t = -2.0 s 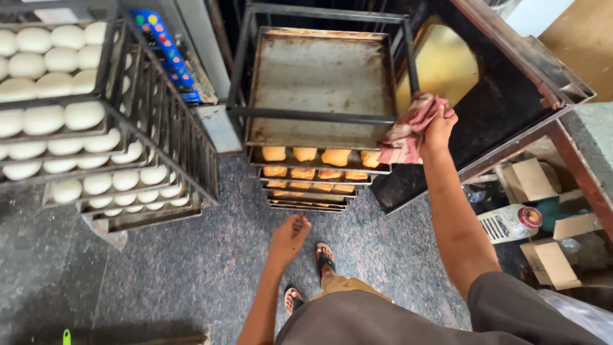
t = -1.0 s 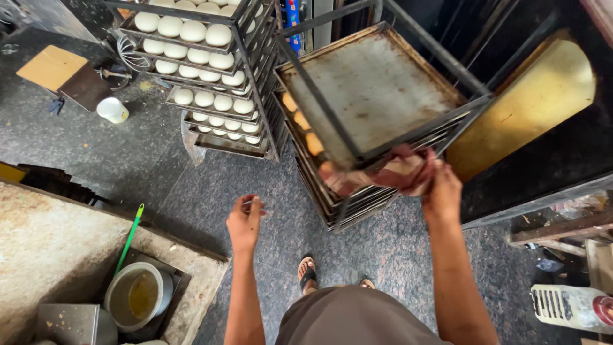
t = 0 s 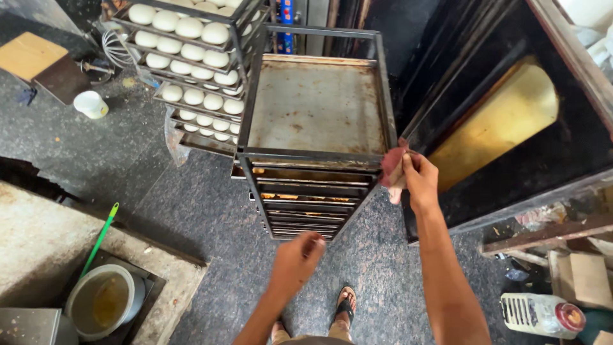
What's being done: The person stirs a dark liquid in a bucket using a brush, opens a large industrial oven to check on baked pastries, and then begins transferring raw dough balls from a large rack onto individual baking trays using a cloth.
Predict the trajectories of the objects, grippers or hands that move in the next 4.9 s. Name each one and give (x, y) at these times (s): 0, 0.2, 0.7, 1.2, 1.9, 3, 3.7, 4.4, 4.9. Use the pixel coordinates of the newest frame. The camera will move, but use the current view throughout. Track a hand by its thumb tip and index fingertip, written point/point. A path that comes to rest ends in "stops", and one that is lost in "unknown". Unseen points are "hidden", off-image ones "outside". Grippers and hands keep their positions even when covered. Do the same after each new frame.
red and beige striped cloth: (393, 171) (357, 185) (241, 214) (333, 94) (259, 121) (107, 126) (91, 82) (97, 107) (63, 93)
metal rack of baked pastries: (314, 134) (280, 142) (200, 140) (200, 140) (210, 116) (54, 150) (31, 121) (10, 90) (32, 108)
left hand: (321, 242)/(320, 239) (316, 267)/(316, 263) (252, 292)/(251, 282) (258, 270)/(253, 266) (303, 243)/(294, 241) (192, 263)/(187, 259) (142, 233)/(138, 234) (116, 236)/(113, 237) (119, 217)/(116, 217)
right hand: (405, 155)/(399, 157) (368, 173)/(367, 172) (293, 177)/(290, 170) (338, 62)/(341, 49) (267, 111)/(245, 111) (119, 123)/(91, 110) (102, 79)/(81, 70) (110, 99)/(85, 91) (76, 92)/(50, 77)

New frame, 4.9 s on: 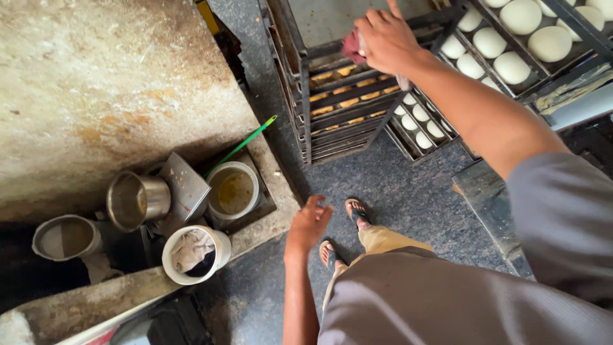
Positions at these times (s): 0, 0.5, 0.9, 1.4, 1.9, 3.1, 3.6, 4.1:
red and beige striped cloth: (356, 46) outside outside outside (474, 82) outside outside outside
metal rack of baked pastries: (345, 72) (326, 4) outside outside outside stops
metal rack of raw dough balls: (498, 62) (498, 62) (498, 62) (498, 62) (498, 62) (505, 7) (512, 20) (527, 32)
left hand: (330, 208)/(322, 198) (363, 162)/(357, 155) (366, 99)/(360, 97) (347, 67)/(345, 65) (396, 61)/(398, 62) (600, 59)/(595, 51) outside/(603, 87) outside

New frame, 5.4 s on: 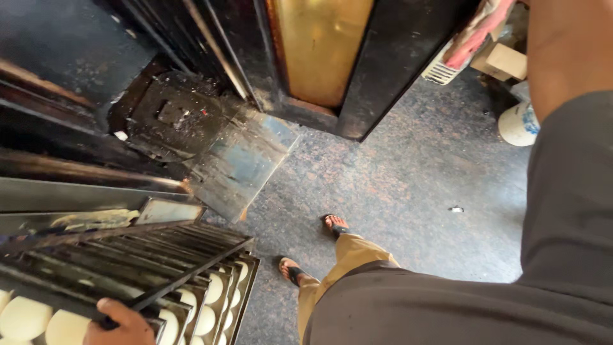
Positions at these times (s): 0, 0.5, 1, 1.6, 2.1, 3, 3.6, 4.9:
red and beige striped cloth: hidden hidden hidden (184, 206) (137, 239) (263, 314) (214, 325) (233, 335)
black oven door with yellow window: hidden hidden hidden (217, 174) (167, 165) (200, 241) stops

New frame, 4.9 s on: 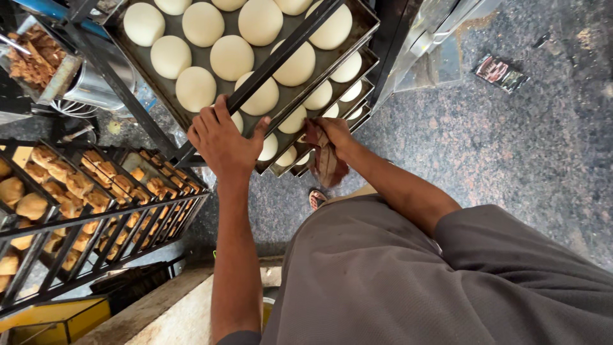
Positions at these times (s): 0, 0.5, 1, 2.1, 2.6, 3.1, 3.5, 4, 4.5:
red and beige striped cloth: (324, 155) (321, 149) (309, 140) (313, 142) (320, 138) (348, 162) (364, 131) (368, 129) (376, 133)
metal rack of raw dough balls: (249, 67) (243, 60) (240, 53) (228, 64) (231, 64) (242, 81) (242, 81) (290, 132) (296, 131)
left hand: (271, 117)/(222, 97) (270, 115)/(224, 96) (267, 115)/(222, 95) (258, 108)/(223, 94) (258, 105)/(225, 92) (312, 159)/(296, 145) (308, 162)/(303, 161) (302, 155)/(300, 156) (305, 154)/(304, 154)
right hand: (316, 119)/(309, 125) (314, 116)/(308, 122) (307, 110)/(300, 115) (314, 112)/(308, 115) (317, 107)/(310, 111) (348, 133)/(345, 135) (360, 107)/(356, 110) (361, 102)/(356, 109) (369, 99)/(362, 107)

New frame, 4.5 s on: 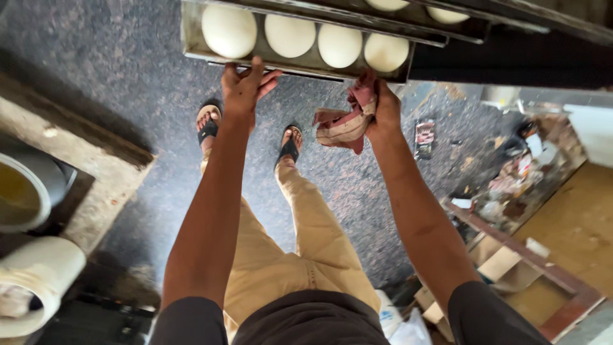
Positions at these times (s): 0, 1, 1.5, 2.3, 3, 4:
red and beige striped cloth: (349, 117) (358, 89) (330, 100) (337, 81) (306, 101) (317, 92)
metal rack of raw dough balls: (326, 34) (372, 7) (316, 11) outside (306, 26) (315, 19)
left hand: (260, 58)/(253, 53) (271, 21)/(267, 25) (248, 38)/(242, 39) (250, 17)/(247, 18) (248, 44)/(240, 45) (256, 44)/(248, 45)
right hand: (381, 77)/(366, 75) (396, 43)/(377, 43) (358, 51)/(344, 53) (364, 33)/(350, 37) (321, 62)/(313, 63) (335, 53)/(323, 54)

